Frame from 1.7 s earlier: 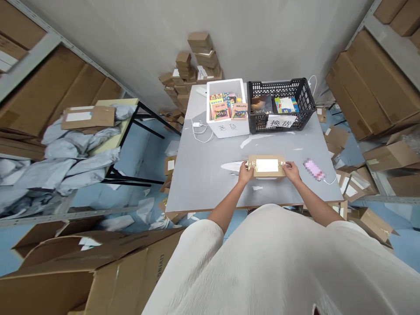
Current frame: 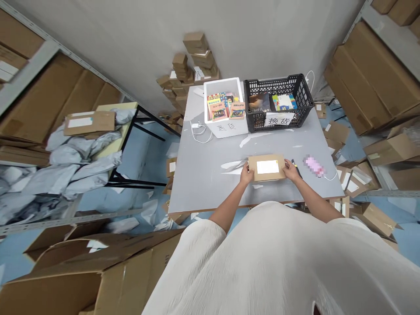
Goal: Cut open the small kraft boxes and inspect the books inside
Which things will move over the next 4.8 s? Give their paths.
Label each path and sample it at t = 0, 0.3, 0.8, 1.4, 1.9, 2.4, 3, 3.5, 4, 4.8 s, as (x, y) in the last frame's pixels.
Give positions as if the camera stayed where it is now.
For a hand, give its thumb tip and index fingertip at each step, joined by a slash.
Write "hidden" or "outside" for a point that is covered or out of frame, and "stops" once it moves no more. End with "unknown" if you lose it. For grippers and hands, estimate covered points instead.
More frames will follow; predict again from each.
small kraft box with white labels: (267, 167) (274, 161) (269, 165) (270, 165) (272, 156) (260, 157) (263, 156) (272, 154) (267, 161) (268, 161)
yellow and black utility knife: (296, 167) (296, 167) (296, 167) (296, 167) (296, 167) (296, 167) (296, 167) (296, 167) (296, 167) (304, 163)
left hand: (255, 169)/(250, 161) (261, 162)/(255, 152) (256, 166)/(251, 163) (258, 166)/(255, 163) (265, 159)/(262, 152) (250, 160)/(251, 154) (256, 160)/(256, 154) (270, 160)/(266, 153) unknown
right hand: (282, 167)/(283, 159) (289, 160)/(291, 152) (284, 164)/(286, 165) (285, 165)/(284, 165) (281, 158)/(281, 152) (269, 160)/(269, 157) (275, 159)/(274, 155) (277, 161)/(276, 153) (275, 169)/(275, 162) (293, 171)/(289, 167)

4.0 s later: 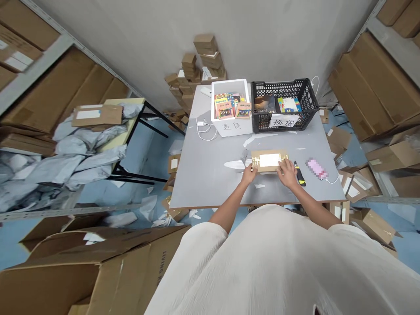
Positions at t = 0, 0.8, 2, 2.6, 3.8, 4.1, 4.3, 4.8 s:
yellow and black utility knife: (300, 175) (298, 169) (306, 157) (267, 160) (283, 159) (301, 157) (308, 156) (308, 158)
right hand: (278, 169)/(277, 162) (295, 172)/(291, 168) (302, 158)/(302, 161) (271, 160)/(270, 159) (287, 159)/(286, 160) (303, 159)/(301, 159) (310, 158)/(308, 158) (308, 161)/(305, 161)

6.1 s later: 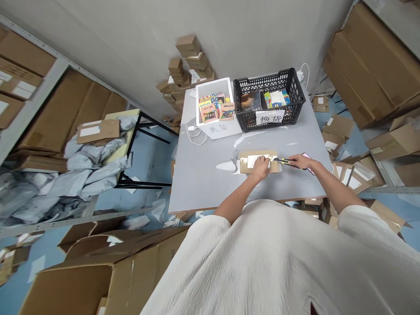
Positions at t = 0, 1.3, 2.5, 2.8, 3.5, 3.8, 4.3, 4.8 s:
yellow and black utility knife: (287, 161) (295, 169) (289, 162) (290, 163) (294, 168) stops
left hand: (269, 172)/(270, 163) (269, 171)/(272, 162) (269, 171)/(273, 161) (269, 171)/(273, 161) (269, 171)/(273, 162) (275, 172)/(274, 158) (279, 171)/(278, 161) (279, 171)/(277, 161)
right hand: (285, 165)/(289, 167) (291, 170)/(296, 173) (287, 165)/(291, 167) (287, 165)/(291, 168) (288, 168)/(293, 171) stops

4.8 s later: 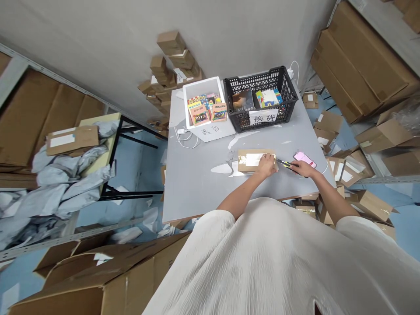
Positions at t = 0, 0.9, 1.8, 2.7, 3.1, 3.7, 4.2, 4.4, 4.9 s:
yellow and black utility knife: (289, 165) (286, 159) hidden (288, 165) (292, 162) (287, 162) (284, 163) (287, 160) (279, 153)
left hand: (276, 171)/(274, 160) (276, 171)/(275, 161) (276, 172)/(275, 162) (276, 172)/(274, 162) (276, 170)/(276, 157) (266, 160)/(268, 152) (266, 159)/(266, 150) (265, 159)/(266, 151) (258, 165)/(258, 157)
right hand: (288, 167)/(292, 171) (286, 161)/(287, 161) unknown

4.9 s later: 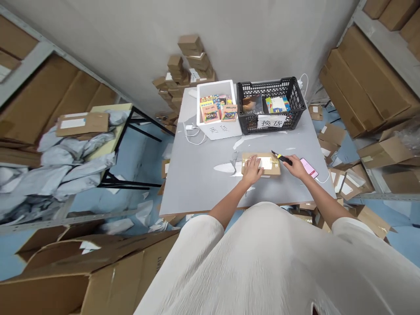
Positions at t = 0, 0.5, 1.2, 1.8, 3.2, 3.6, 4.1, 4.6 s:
yellow and black utility knife: (283, 158) (267, 154) (280, 159) (281, 167) (286, 167) (294, 175) (291, 172) (288, 172)
left hand: (262, 168)/(262, 160) (254, 174)/(256, 171) (273, 171)/(267, 156) (262, 176)/(268, 165) (262, 177)/(268, 168) (262, 176)/(269, 165) (265, 166)/(268, 158) (263, 166)/(269, 157)
right hand: (283, 162)/(282, 157) (268, 158)/(268, 155) (278, 162)/(280, 160) (276, 162)/(278, 164) (286, 169)/(285, 169) (289, 176)/(292, 178) (290, 169)/(290, 173) (287, 174)/(284, 171)

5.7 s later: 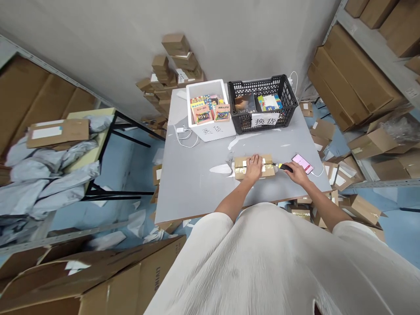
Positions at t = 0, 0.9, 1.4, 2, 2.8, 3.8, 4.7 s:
small kraft box with white labels: (255, 166) (254, 165) (259, 170) (261, 159) stops
yellow and black utility knife: (284, 167) (279, 164) (278, 155) (283, 165) (282, 161) (255, 158) (254, 157)
left hand: (261, 166)/(263, 156) (252, 177)/(246, 164) (248, 172)/(241, 162) (249, 172)/(241, 161) (246, 170)/(246, 160) (251, 177)/(255, 165) (251, 177)/(254, 166)
right hand: (285, 169)/(283, 164) (277, 167)/(278, 163) (276, 160)/(279, 157) (280, 164)/(283, 164) (279, 158)/(281, 157) (254, 160)/(256, 162) (256, 158)/(258, 161)

